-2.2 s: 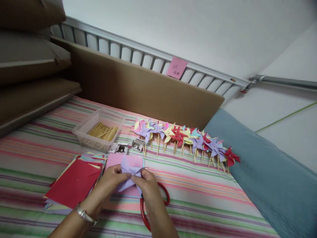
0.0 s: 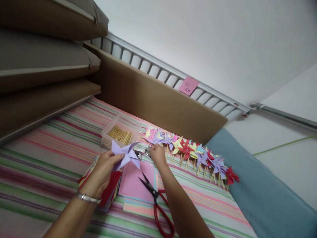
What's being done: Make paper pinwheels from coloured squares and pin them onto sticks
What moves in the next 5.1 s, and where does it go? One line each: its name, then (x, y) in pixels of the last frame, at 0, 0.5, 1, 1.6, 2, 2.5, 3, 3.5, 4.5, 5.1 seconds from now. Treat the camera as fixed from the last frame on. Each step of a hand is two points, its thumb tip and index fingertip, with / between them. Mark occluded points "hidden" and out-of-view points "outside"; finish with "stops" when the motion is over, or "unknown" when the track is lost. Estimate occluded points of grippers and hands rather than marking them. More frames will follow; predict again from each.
purple paper pinwheel: (126, 155) (144, 171) (149, 173) (147, 172) (149, 176) (149, 177) (149, 175) (149, 175) (150, 178) (150, 180)
left hand: (127, 155)/(126, 154) (146, 171)/(144, 170) (149, 173)/(147, 174) (149, 172)/(146, 170) (153, 175)/(151, 173) (154, 176)/(153, 173) (153, 174)/(152, 173) (153, 175)/(152, 173) (154, 177)/(153, 175) (156, 179)/(156, 177)
right hand: (150, 147)/(151, 149) (153, 176)/(153, 179) (162, 171)/(160, 171) (156, 178)/(154, 179) (151, 179)/(149, 179) (152, 179)/(151, 180) (153, 180)/(151, 181) (153, 179)/(151, 180) (152, 178)/(152, 182) (153, 180)/(153, 184)

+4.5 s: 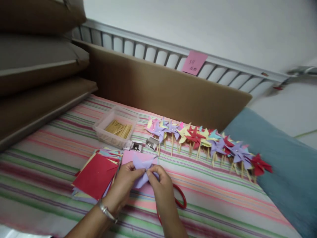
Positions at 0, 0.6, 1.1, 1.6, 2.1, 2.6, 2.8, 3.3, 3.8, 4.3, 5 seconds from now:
purple paper pinwheel: (144, 170) (144, 172) (147, 172) (147, 174) (146, 173) (147, 173) (145, 172) (121, 165) (96, 161) (112, 163) (152, 184)
left hand: (148, 168)/(148, 166) (149, 171)/(151, 168) (153, 173)/(153, 169) (152, 174)/(148, 170) unknown
right hand: (147, 170)/(147, 174) (149, 172)/(150, 176) (151, 172)/(153, 175) (151, 173)/(153, 173) (150, 172)/(152, 173) (151, 173)/(152, 171) (151, 174)/(150, 171) (147, 132)/(146, 133) (104, 134)/(106, 133) (123, 119)/(120, 121) (157, 170)/(154, 170)

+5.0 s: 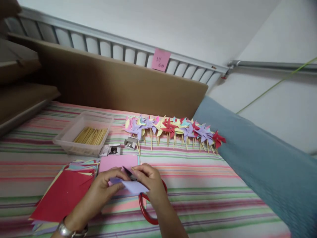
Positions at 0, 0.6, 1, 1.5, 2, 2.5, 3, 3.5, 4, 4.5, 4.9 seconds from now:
purple paper pinwheel: (130, 186) (128, 184) (128, 184) (128, 184) (128, 183) (128, 183) (127, 183) (111, 190) outside outside hidden
wooden stick: (132, 174) (129, 176) (128, 175) (128, 175) (128, 176) (126, 176) (130, 198) (135, 230) outside outside hidden
left hand: (125, 183)/(129, 183) (122, 179)/(126, 179) (122, 179)/(126, 180) (123, 179)/(126, 179) (122, 179)/(125, 180) (122, 179)/(124, 180) (122, 180)/(122, 182) (112, 191)/(105, 178) outside/(115, 234) unknown
right hand: (133, 170)/(131, 171) (128, 175)/(128, 176) (128, 175)/(128, 175) (128, 176)/(128, 176) (130, 179)/(127, 176) (131, 180)/(127, 177) (129, 181)/(126, 177) (129, 202)/(124, 196) outside unknown

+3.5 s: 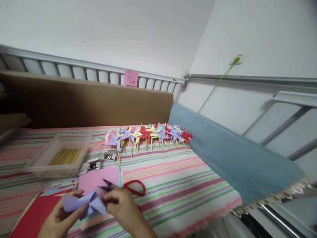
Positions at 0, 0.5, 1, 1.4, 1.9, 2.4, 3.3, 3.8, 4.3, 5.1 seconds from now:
purple paper pinwheel: (87, 202) outside outside outside hidden hidden hidden hidden hidden hidden
wooden stick: (107, 228) outside outside outside hidden hidden hidden hidden hidden hidden
left hand: (87, 202)/(82, 193) outside/(82, 226) outside unknown
right hand: (104, 208)/(98, 203) outside outside unknown

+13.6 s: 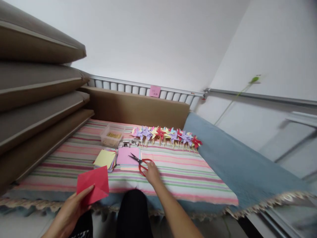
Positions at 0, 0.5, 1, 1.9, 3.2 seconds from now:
red paper square: (93, 184) (82, 171) (88, 176) (91, 185) (95, 191)
red-handled scissors: hidden (146, 167) (120, 214) (120, 231) (123, 228)
left hand: (95, 188)/(94, 187) (82, 170)/(85, 171) (88, 175)/(91, 176) (91, 186)/(97, 183) (97, 189)/(103, 186)

